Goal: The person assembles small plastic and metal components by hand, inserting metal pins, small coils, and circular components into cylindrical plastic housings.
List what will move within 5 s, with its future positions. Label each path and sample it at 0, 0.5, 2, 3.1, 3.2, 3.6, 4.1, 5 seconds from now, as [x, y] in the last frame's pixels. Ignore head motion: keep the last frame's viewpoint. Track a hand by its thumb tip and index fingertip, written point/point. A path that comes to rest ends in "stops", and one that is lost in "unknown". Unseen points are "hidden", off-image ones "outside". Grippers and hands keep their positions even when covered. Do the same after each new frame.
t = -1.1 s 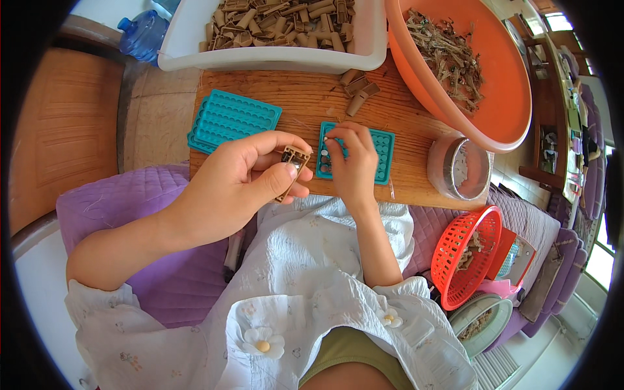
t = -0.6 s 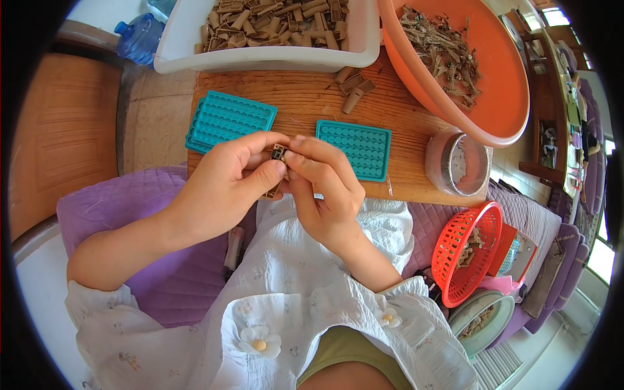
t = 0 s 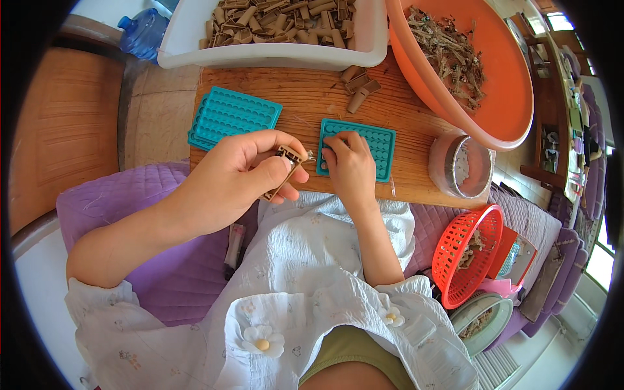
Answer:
brown housing half with circuit and wire lights: [283, 171] [294, 170] [311, 188] [283, 130] [286, 134] [284, 136] [288, 167] [271, 162]
brown half-cylinder housing cover: [357, 100] [357, 100] [357, 100] [315, 135] [306, 137] [300, 139] [299, 164] [278, 166]
silver button battery: hidden [322, 167] [311, 195] hidden hidden hidden hidden hidden
left hand: [284, 162]/[303, 160] [296, 172]/[310, 155] [297, 200]/[313, 182] [279, 137]/[294, 107] [285, 146]/[295, 108] [285, 157]/[297, 114] [310, 192]/[306, 156] [276, 127]/[300, 152]
right hand: [330, 151]/[331, 141] [320, 161]/[327, 158] [326, 146]/[339, 127] [306, 161]/[319, 130] [293, 166]/[308, 133] [278, 163]/[293, 136] [248, 182]/[250, 174] [464, 154]/[466, 143]

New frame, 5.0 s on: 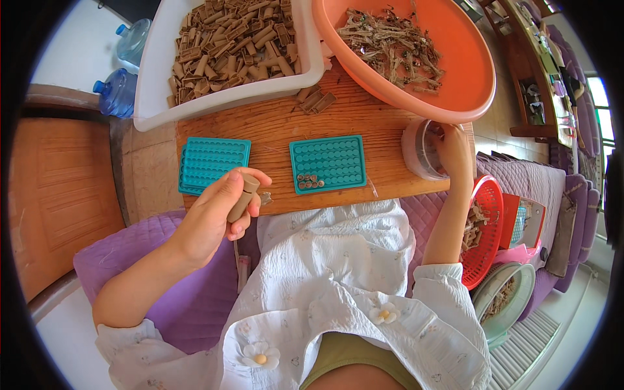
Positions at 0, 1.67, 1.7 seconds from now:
right hand: [437, 137]/[437, 125] [272, 172]/[273, 169] [272, 174]/[273, 171]

